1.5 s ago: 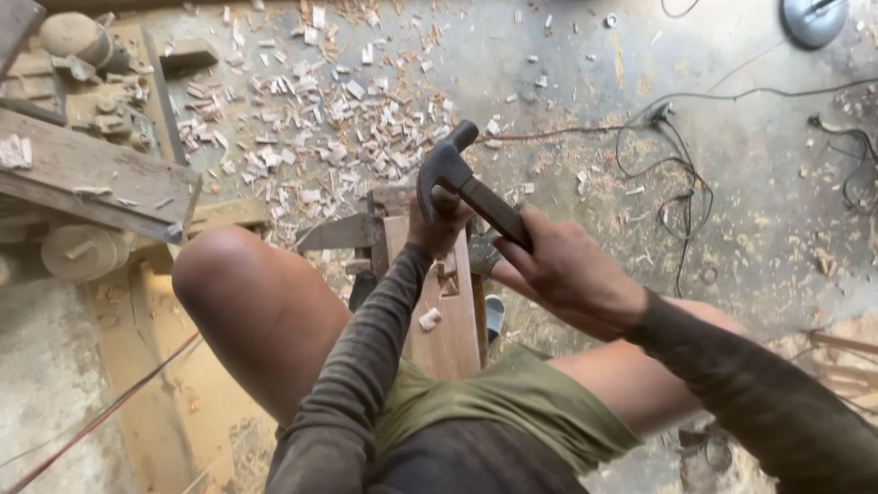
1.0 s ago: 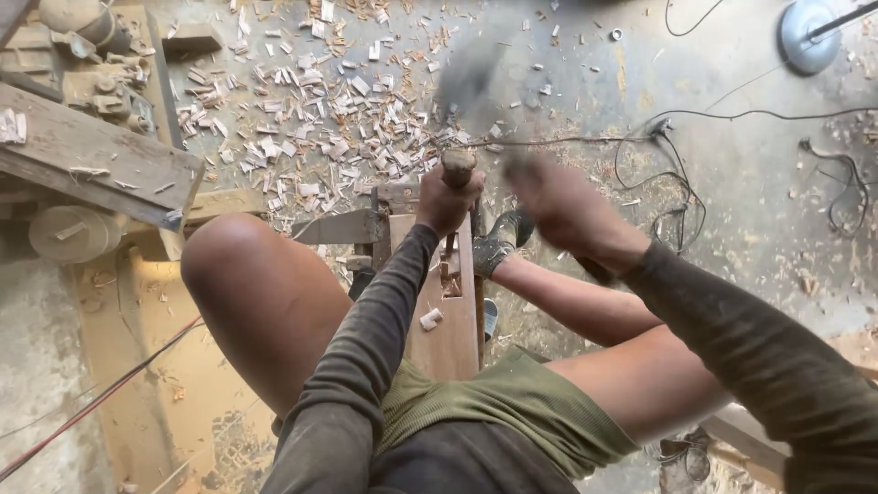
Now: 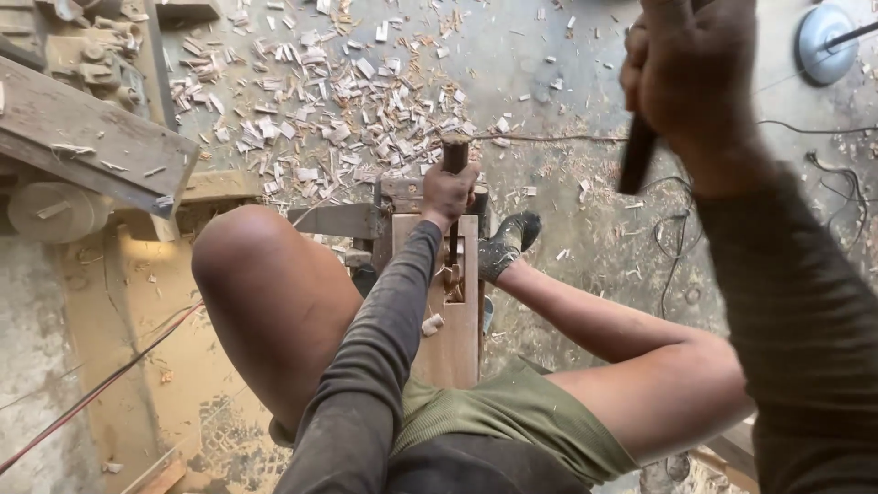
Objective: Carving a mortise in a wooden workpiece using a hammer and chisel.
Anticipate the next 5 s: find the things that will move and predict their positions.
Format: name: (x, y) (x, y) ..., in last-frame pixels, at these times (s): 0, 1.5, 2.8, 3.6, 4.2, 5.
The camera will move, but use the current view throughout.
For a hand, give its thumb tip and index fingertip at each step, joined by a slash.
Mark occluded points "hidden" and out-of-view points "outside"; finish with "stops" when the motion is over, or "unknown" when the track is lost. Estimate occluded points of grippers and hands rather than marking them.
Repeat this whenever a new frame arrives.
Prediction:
claw hammer: (658, 75) (714, 216) (594, 127) (565, 256) (591, 314) (811, 224)
wooden-handled chisel: (454, 193) (464, 225) (468, 198) (462, 278) (443, 243) (451, 241)
left hand: (476, 166)/(470, 173) (498, 204)/(491, 208) (495, 180)/(488, 185) (503, 285)/(490, 283) (476, 222)/(469, 223) (483, 222)/(473, 226)
right hand: outside/(642, 12) (681, 274)/(678, 265) (583, 174)/(593, 187) (553, 298)/(557, 309) (574, 347)/(566, 353) (728, 267)/(691, 252)

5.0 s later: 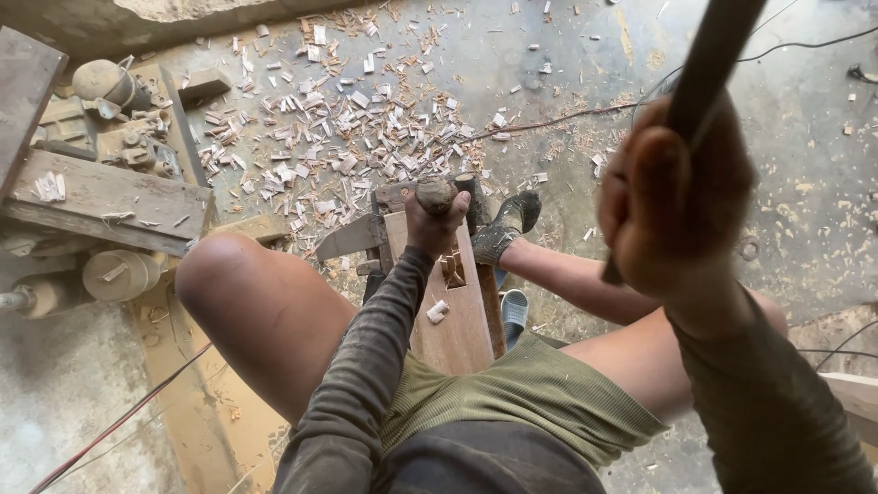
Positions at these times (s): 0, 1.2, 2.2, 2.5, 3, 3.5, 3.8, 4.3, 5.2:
claw hammer: (702, 82) (462, 88) (552, 267) (536, 256) (547, 255) (535, 253) (538, 251) (534, 238) (537, 245)
wooden-handled chisel: (440, 218) (441, 183) (536, 319) (520, 304) (525, 294) (521, 296) (521, 297) (520, 292) (524, 309)
left hand: (466, 194)/(460, 200) (457, 156)/(456, 164) (501, 274)/(478, 211) (469, 252)/(462, 235) (440, 187)/(404, 153) (474, 239)/(451, 246) (464, 231)/(457, 242) (472, 232)/(458, 231) (418, 221)/(422, 233)
right hand: (634, 146)/(613, 148) (464, 111)/(475, 132) (538, 291)/(530, 288) (520, 276)/(515, 274) (529, 265)/(522, 275) (520, 268)/(514, 281) (524, 264)/(519, 269) (521, 258)/(515, 269) (522, 271)/(516, 269)

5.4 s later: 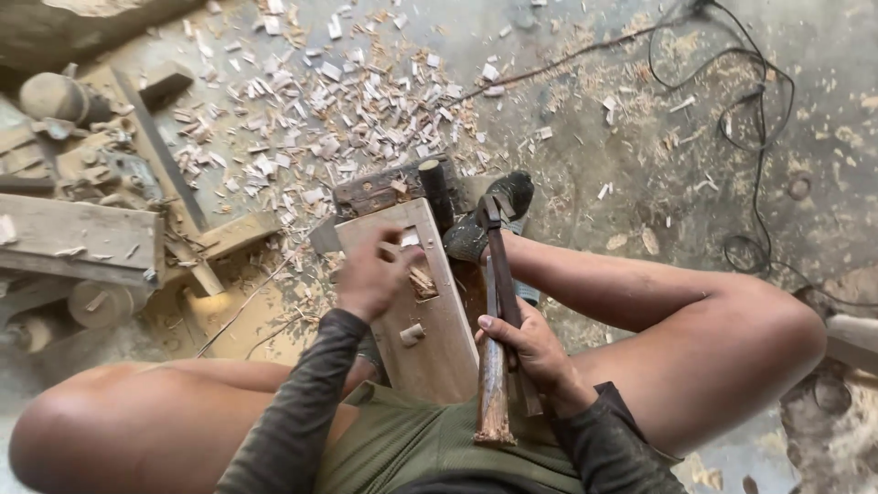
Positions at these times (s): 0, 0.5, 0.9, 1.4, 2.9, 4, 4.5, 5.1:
claw hammer: (503, 284) (482, 289) (496, 287) (491, 291) (477, 342) (530, 288) (521, 270) (514, 276)
wooden-handled chisel: (492, 357) (485, 381) (385, 297) (389, 293) (413, 288) (387, 248) (392, 301) (444, 312)
left hand: (411, 249)/(402, 240) (489, 413)/(515, 394) (413, 300)/(401, 273) (414, 293)/(399, 269) (441, 282)/(426, 264) (421, 257)/(415, 258) (425, 316)/(429, 303) (472, 350)/(478, 337)
right hand: (485, 321)/(484, 310) (478, 328)/(470, 318) (487, 310)/(482, 310) (482, 309)/(478, 310) (508, 401)/(530, 386) (520, 308)/(515, 318) (515, 290)/(511, 305) (508, 295)/(503, 310)

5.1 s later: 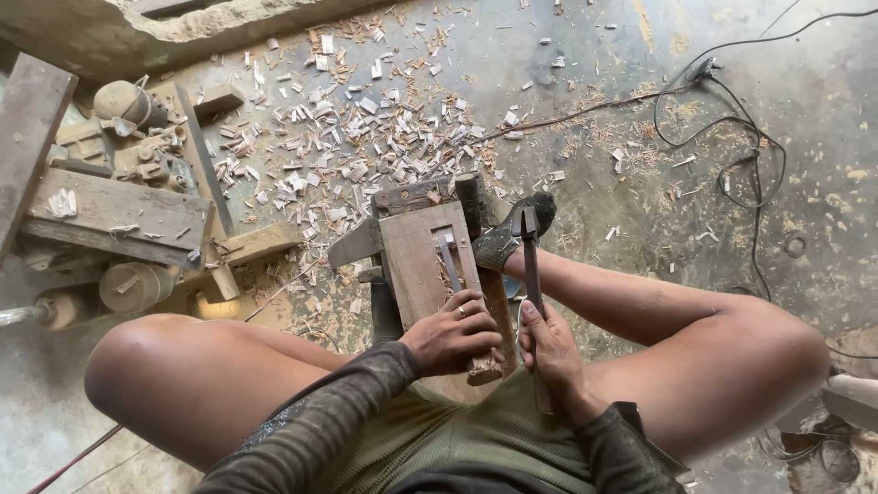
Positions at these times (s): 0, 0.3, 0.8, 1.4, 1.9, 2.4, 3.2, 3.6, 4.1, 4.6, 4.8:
claw hammer: (534, 288) (531, 289) (531, 294) (532, 294) (531, 295) (532, 295) (531, 296) (578, 288) (528, 369) (536, 362) (569, 474)
left hand: (491, 354)/(499, 341) (483, 347)/(498, 334) (494, 351)/(509, 335) (498, 353)/(489, 335) (494, 349)/(485, 331) (498, 354)/(488, 333) (496, 344)/(491, 329) (494, 329)/(493, 318) (492, 318)/(486, 309) (482, 331)/(489, 318) (483, 328)/(490, 316)
right hand: (527, 305)/(521, 321) (527, 306)/(521, 322) (527, 308)/(521, 325) (527, 309)/(521, 325) (526, 310)/(521, 327) (527, 310)/(521, 327) (526, 311)/(521, 327) (550, 332)/(553, 311) (536, 385)/(563, 376) (543, 377)/(566, 360) (554, 470)/(579, 440)

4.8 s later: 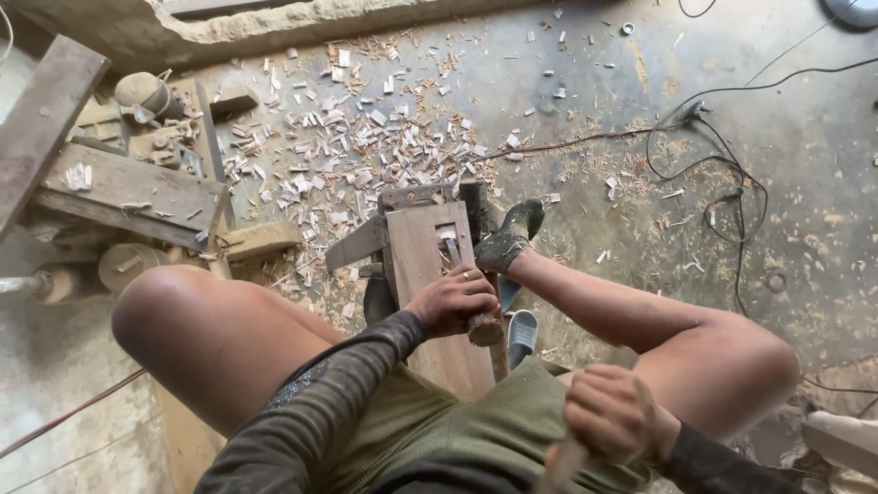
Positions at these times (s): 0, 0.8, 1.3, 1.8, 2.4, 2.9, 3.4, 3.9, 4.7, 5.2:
claw hammer: (565, 456) (536, 418) (537, 353) (525, 394) (523, 390) (521, 398) (520, 372) (534, 420) (571, 355) (564, 351)
wooden-handled chisel: (469, 291) (469, 296) (422, 218) (455, 288) (454, 296) (456, 297) (456, 293) (460, 298) stops
left hand: (486, 320)/(493, 308) (486, 323)/(497, 311) (453, 213)/(445, 217) (479, 294)/(478, 295) (478, 313)/(471, 305) (483, 312)/(471, 308) (477, 305)/(469, 294) (486, 310)/(475, 304) stops
right hand: (551, 451)/(575, 424) (549, 403)/(555, 386) (533, 365)/(562, 357) (528, 406)/(549, 381) (526, 401)/(549, 383) (520, 409)/(542, 376) (523, 383)/(548, 376) (533, 421)/(552, 399) (556, 371)/(572, 370) (549, 364)/(570, 358)

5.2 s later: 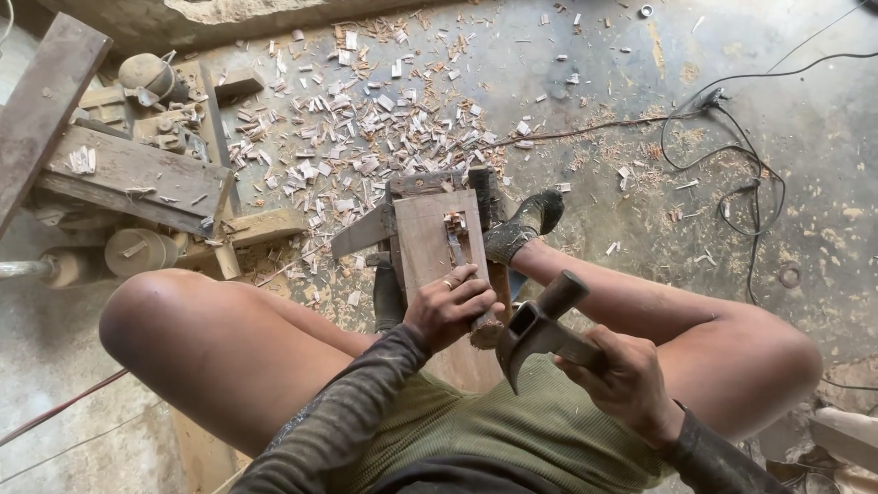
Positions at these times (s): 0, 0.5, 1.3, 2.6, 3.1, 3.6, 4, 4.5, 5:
claw hammer: (573, 347) (539, 349) (531, 370) (526, 398) (525, 415) (549, 437) (538, 434) (527, 375) (598, 274)
wooden-handled chisel: (471, 294) (463, 287) (468, 291) (471, 289) (471, 289) (472, 291) (471, 290) (475, 294) (404, 167)
left hand: (498, 307)/(487, 296) (482, 304)/(486, 295) (478, 301)/(483, 293) (491, 307)/(485, 299) (491, 307)/(488, 299) (490, 306)/(488, 299) (488, 304)/(487, 298) (484, 306)/(488, 298) (435, 151)/(436, 151)
right hand: (557, 361)/(579, 355) (538, 358)/(561, 347) (530, 372)/(554, 355) (537, 403)/(551, 384) (534, 405)/(549, 390) (536, 446)/(568, 416) (525, 439)/(559, 412) (542, 353)/(560, 354) (583, 287)/(600, 281)

